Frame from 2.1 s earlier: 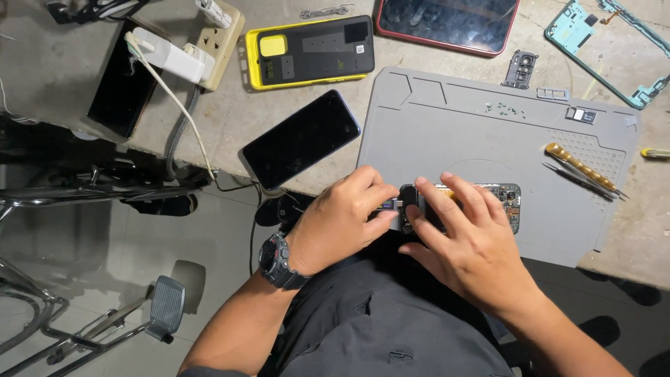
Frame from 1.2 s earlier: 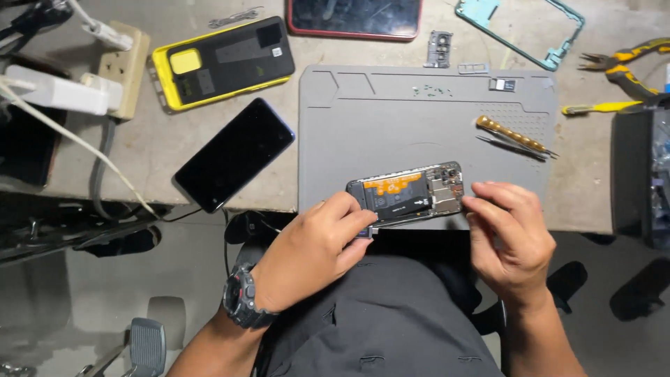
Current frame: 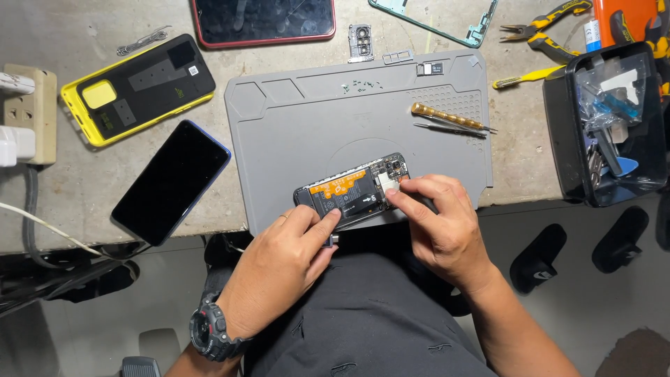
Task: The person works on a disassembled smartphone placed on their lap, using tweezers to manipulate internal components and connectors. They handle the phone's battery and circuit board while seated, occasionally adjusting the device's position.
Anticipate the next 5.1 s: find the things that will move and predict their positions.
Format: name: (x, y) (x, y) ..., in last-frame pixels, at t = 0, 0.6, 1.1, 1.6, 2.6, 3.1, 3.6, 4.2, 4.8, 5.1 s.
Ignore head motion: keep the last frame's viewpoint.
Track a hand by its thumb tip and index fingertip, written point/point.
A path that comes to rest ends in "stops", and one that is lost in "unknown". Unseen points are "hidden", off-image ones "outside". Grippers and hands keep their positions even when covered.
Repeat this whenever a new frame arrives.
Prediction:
left hand: (332, 245)/(334, 214) (336, 246)/(347, 212) (340, 243)/(353, 207) stops

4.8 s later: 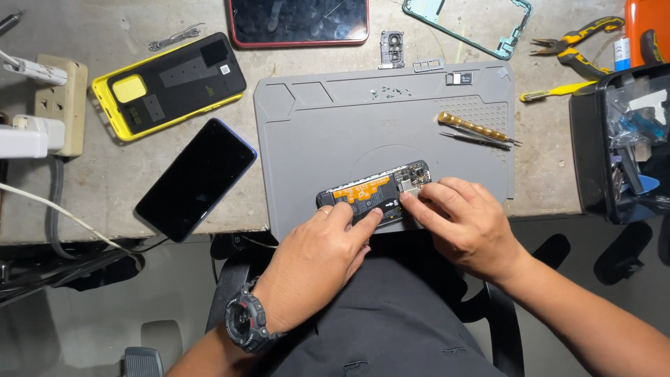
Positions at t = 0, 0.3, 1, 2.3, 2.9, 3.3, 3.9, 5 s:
right hand: (434, 206)/(406, 197) (439, 209)/(410, 201) (423, 207)/(408, 200) (412, 196)/(417, 193) (410, 191)/(422, 199) (414, 196)/(424, 202) stops

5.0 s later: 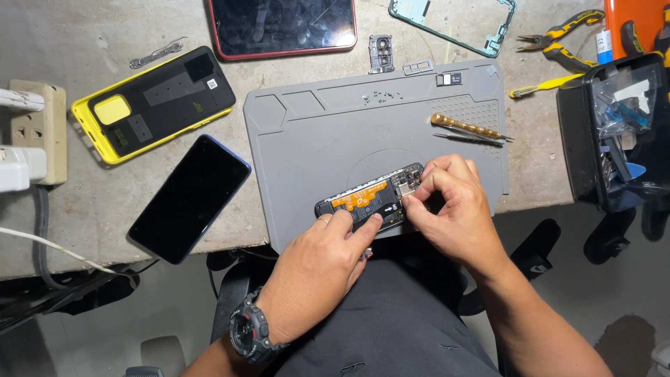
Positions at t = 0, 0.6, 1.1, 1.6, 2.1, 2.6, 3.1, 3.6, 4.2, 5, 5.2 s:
metal tweezers: (469, 140) (469, 140) (469, 140) (469, 140) (469, 140) (469, 140) (469, 140) (469, 140) (469, 140) (456, 141) (453, 144)
USB tester on white cable: (366, 253) (365, 253) (362, 249) (361, 246) (362, 247) (360, 243) (312, 201) (304, 186) (305, 188) (307, 180) (308, 180)
left hand: (362, 255)/(376, 220) (365, 254)/(375, 219) (365, 253)/(374, 218) (365, 248)/(378, 216) (365, 252)/(376, 218) (367, 253)/(377, 217) (317, 212)/(324, 181) (322, 192)/(302, 154) (321, 191)/(305, 162) (323, 184)/(309, 156) (323, 185)/(308, 158)

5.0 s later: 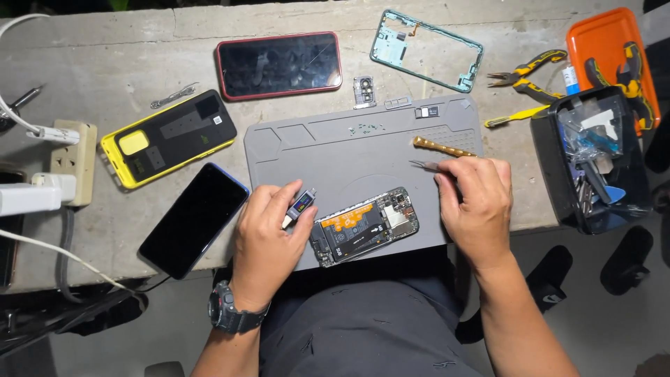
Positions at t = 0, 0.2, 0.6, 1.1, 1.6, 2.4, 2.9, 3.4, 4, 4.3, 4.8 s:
disassembled smartphone: (363, 227) (363, 227) (363, 227) (363, 226) (361, 224) (366, 223) (366, 226) (375, 241) (383, 257) (393, 254) (386, 239)
metal tweezers: (438, 169) (435, 171) (455, 197) (452, 207) (441, 198) (435, 223) (440, 221) (447, 239) (450, 225) (479, 233) (424, 224)
left hand: (314, 208)/(300, 182) (313, 208)/(300, 184) (321, 218)/(307, 195) (384, 261)/(386, 238) (380, 244)/(389, 238) (371, 243)/(389, 236) (360, 257)/(370, 212) (379, 280)/(367, 225) (380, 276)/(364, 229) (384, 266)/(386, 254) (385, 246)/(388, 217)
right hand: (438, 171)/(440, 166) (438, 170)/(440, 165) (441, 197)/(445, 185) (442, 213)/(437, 195) (431, 205)/(433, 194) (410, 222)/(422, 217) (418, 220)/(433, 215) (423, 237)/(439, 232) (433, 229)/(446, 221) (461, 238)/(477, 227) (397, 228)/(414, 223)

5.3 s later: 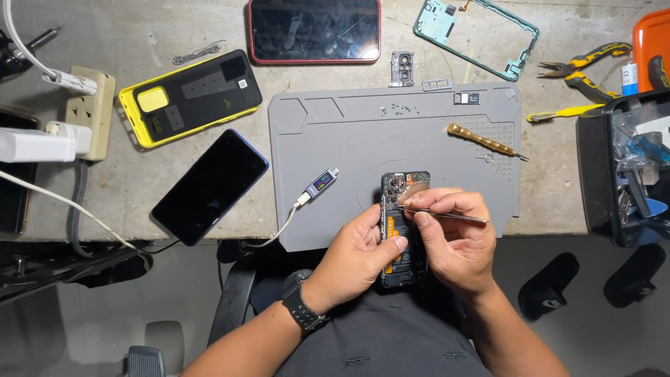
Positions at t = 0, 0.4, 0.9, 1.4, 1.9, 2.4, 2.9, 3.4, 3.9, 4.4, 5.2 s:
disassembled smartphone: (404, 230) (405, 230) (406, 229) (404, 230) (410, 230) (396, 231) (392, 235) (390, 220) (368, 227) (374, 230) (373, 230)
metal tweezers: (447, 215) (446, 215) (445, 213) (441, 214) (460, 220) (449, 231) (464, 210) (462, 213) (433, 224) (423, 222) (422, 221)
left hand: (405, 237)/(410, 208) (405, 238)/(410, 208) (405, 240)/(410, 210) (406, 239)/(411, 207) (406, 244)/(410, 212) (401, 237)/(405, 201) (400, 244)/(388, 182) (422, 262)/(361, 179) (344, 197)/(403, 204) (355, 204)/(401, 206) (359, 204)/(400, 208)
right hand: (417, 212)/(434, 209) (419, 212)/(434, 210) (417, 210)/(432, 209) (412, 210)/(428, 210) (428, 217)/(445, 214) (420, 235)/(443, 228) (450, 218)/(467, 202) (450, 221)/(462, 206) (408, 228)/(427, 222) (394, 225)/(415, 219) (394, 223)/(412, 219)

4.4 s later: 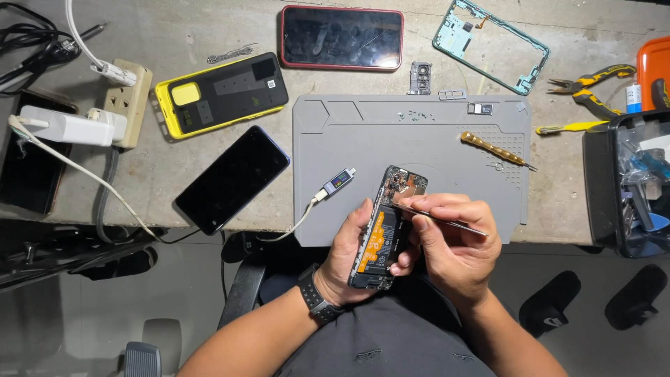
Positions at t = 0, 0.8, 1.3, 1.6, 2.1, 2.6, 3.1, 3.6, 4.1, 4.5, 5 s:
disassembled smartphone: (387, 228) (387, 229) (386, 230) (386, 229) (386, 230) (387, 229) (397, 214) (407, 212) (358, 203) (342, 225) (319, 310)
metal tweezers: (440, 219) (438, 219) (436, 218) (438, 218) (438, 219) (438, 219) (491, 212) (497, 190) (493, 186) (490, 186) hidden
left hand: (371, 202)/(414, 207) (374, 203)/(414, 209) (375, 206)/(410, 210) (376, 208)/(410, 210) (376, 209)/(409, 211) (378, 207)/(410, 211) (423, 252)/(376, 175) (428, 251)/(376, 173) (338, 200)/(389, 188) (309, 215)/(366, 207) (279, 308)/(336, 287)
right hand: (411, 220)/(432, 216) (411, 219)/(429, 216) (410, 218)/(427, 213) (408, 217)/(425, 211) (403, 221)/(423, 215) (413, 218)/(433, 212) (470, 216)/(486, 207) (477, 186)/(484, 182) (468, 182)/(474, 180) (475, 181)/(466, 172) (426, 192)/(435, 174)

